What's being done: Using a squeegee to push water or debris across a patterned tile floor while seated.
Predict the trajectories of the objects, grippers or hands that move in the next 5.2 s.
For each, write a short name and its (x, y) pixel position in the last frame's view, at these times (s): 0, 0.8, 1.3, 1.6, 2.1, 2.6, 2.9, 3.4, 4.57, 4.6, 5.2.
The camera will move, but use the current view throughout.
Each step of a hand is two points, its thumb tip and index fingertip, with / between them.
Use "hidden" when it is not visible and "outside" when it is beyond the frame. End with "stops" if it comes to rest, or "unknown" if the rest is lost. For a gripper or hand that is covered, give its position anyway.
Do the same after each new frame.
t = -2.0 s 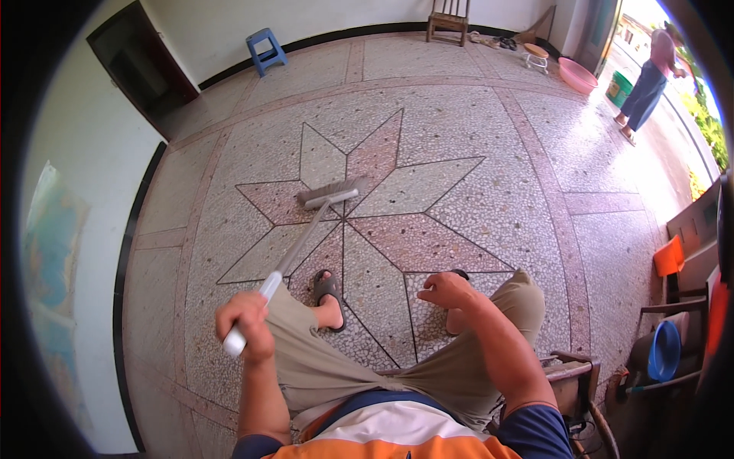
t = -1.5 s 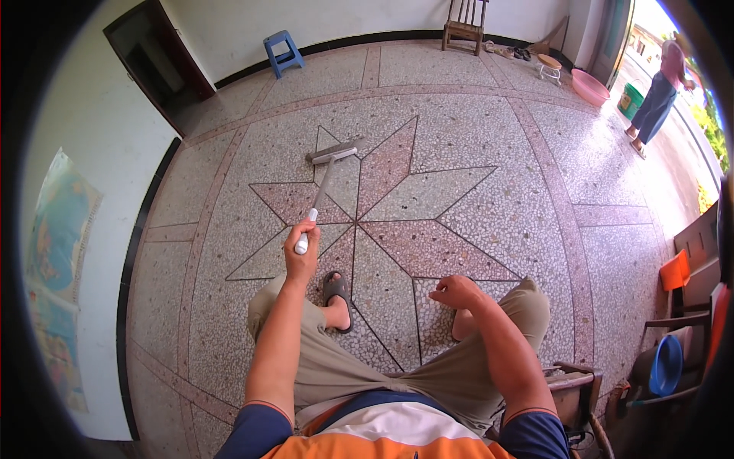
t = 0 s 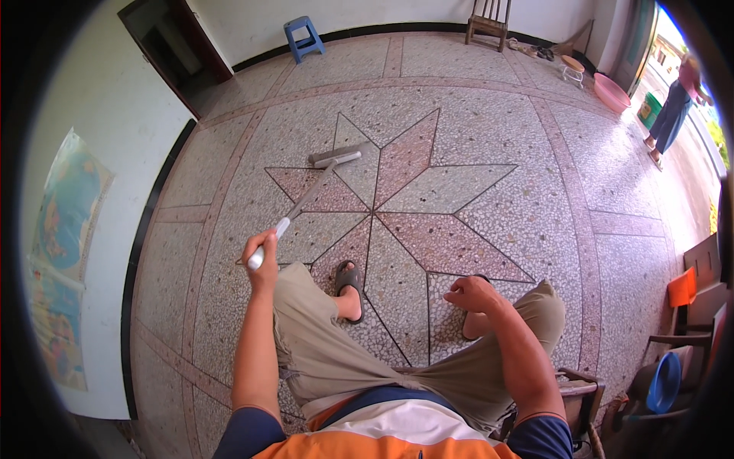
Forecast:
long-handled gray and white floor squeegee: (307, 196) (284, 218) (240, 262) (263, 236) (311, 174) (262, 230) (249, 253) (270, 212) (249, 256) (247, 259) (268, 213)
left hand: (272, 237)/(272, 236) (219, 272)/(223, 270) (133, 311)/(146, 317) (180, 288)/(188, 293) (271, 208)/(273, 210) (187, 276)/(194, 273) (150, 308)/(154, 301) (210, 256)/(215, 253) (156, 302)/(173, 308) (150, 306)/(168, 313) (212, 242)/(219, 246)
right hand: (447, 298)/(455, 293) (448, 300)/(456, 294) (442, 310)/(448, 301) (440, 308)/(447, 301) (442, 303)/(449, 298) (436, 306)/(444, 300) (434, 309)/(441, 301) (433, 307)/(441, 302) (440, 309)/(448, 301) stops

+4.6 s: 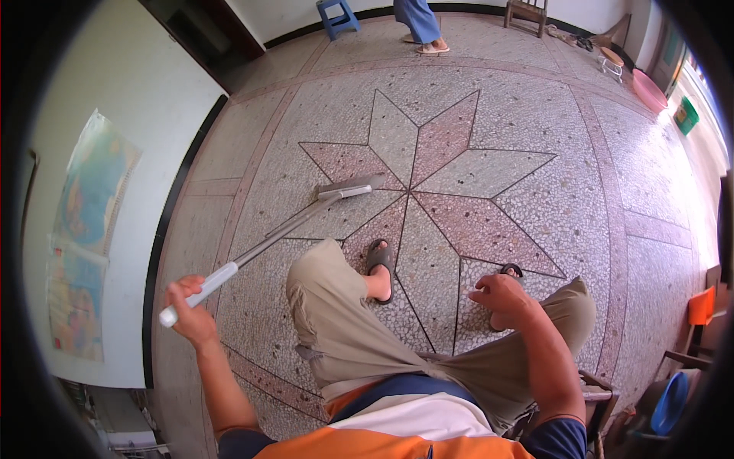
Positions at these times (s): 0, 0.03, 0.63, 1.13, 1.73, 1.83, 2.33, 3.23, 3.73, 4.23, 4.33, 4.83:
long-handled gray and white floor squeegee: (279, 234) (276, 237) (300, 190) (325, 157) (324, 233) (323, 239) (341, 184) (356, 203) (357, 231) (393, 156) (398, 147) (398, 166)
left hand: (177, 281)/(195, 286) (171, 285)/(189, 291) (239, 218)/(247, 223) (302, 180)/(303, 181) (235, 312)/(248, 316) (217, 318)/(232, 322) (280, 214)/(285, 217) (294, 266)/(299, 261) (233, 300)/(248, 299) (352, 184)/(353, 181) (365, 183)/(364, 180) (360, 211)/(358, 205)

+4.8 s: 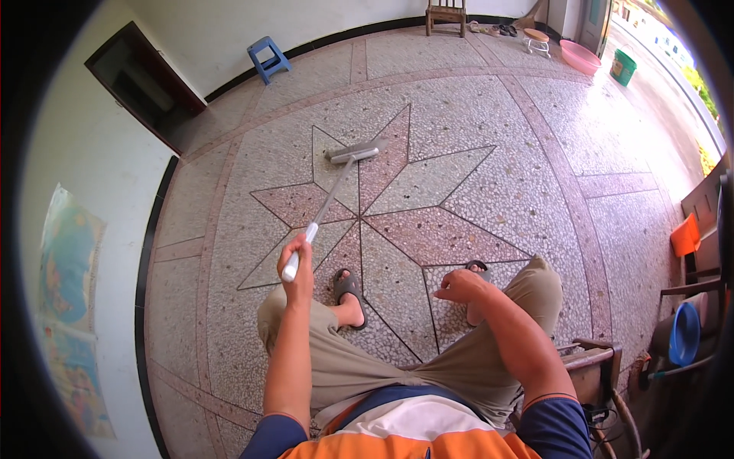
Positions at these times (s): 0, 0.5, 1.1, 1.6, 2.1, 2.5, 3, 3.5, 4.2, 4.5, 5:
long-handled gray and white floor squeegee: (330, 196) (318, 263) (353, 187) (359, 168) (368, 243) (380, 243) (395, 166) (395, 190) (392, 257) (418, 214) (423, 158)
left hand: (305, 246)/(303, 241) (222, 356)/(234, 353) (323, 226)/(323, 227) (344, 208)/(342, 208) (332, 363)/(326, 352) (340, 355)/(334, 347) (391, 208)/(384, 208) (379, 256)/(373, 257) (328, 386)/(327, 369) (394, 294)/(384, 298) (420, 209)/(412, 205)

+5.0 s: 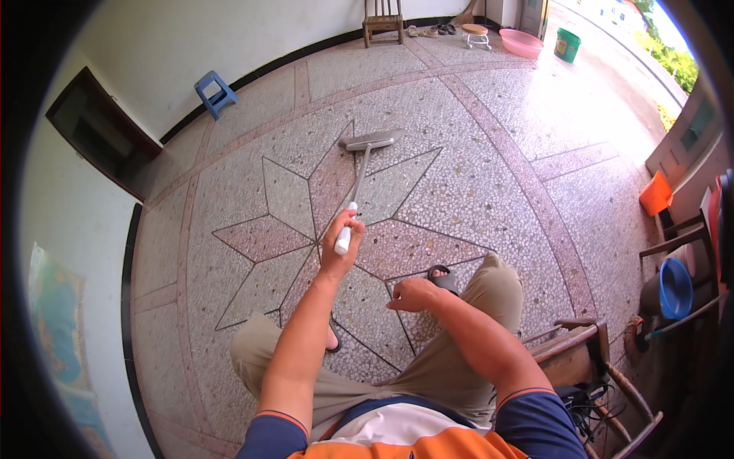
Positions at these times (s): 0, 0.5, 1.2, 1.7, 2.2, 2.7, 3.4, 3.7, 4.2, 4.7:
long-handled gray and white floor squeegee: (360, 179) (355, 239) (364, 253) (377, 174) (378, 209) (367, 285) (394, 188) (398, 169) (382, 247) (378, 274)
left hand: (364, 229)/(357, 226) (344, 332)/(335, 332) (356, 357)/(346, 351) (372, 222)/(366, 221) (373, 286)/(365, 282) (325, 417)/(321, 403) (384, 245)/(376, 245) (395, 223)/(386, 221) (363, 353)/(351, 350) (351, 396)/(339, 387)

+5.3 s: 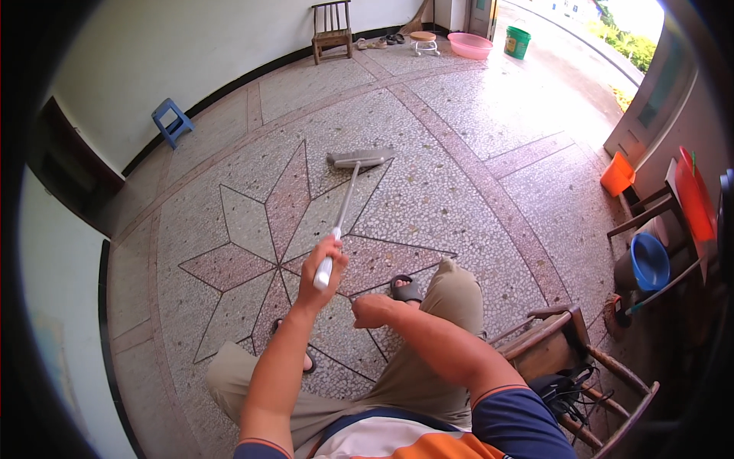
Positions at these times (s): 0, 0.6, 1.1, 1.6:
long-handled gray and white floor squeegee: (346, 200) (339, 245) (308, 314) (349, 257)
left hand: (347, 260)/(339, 258) (340, 339)/(330, 336) outside/(252, 430) (354, 362)/(338, 343)

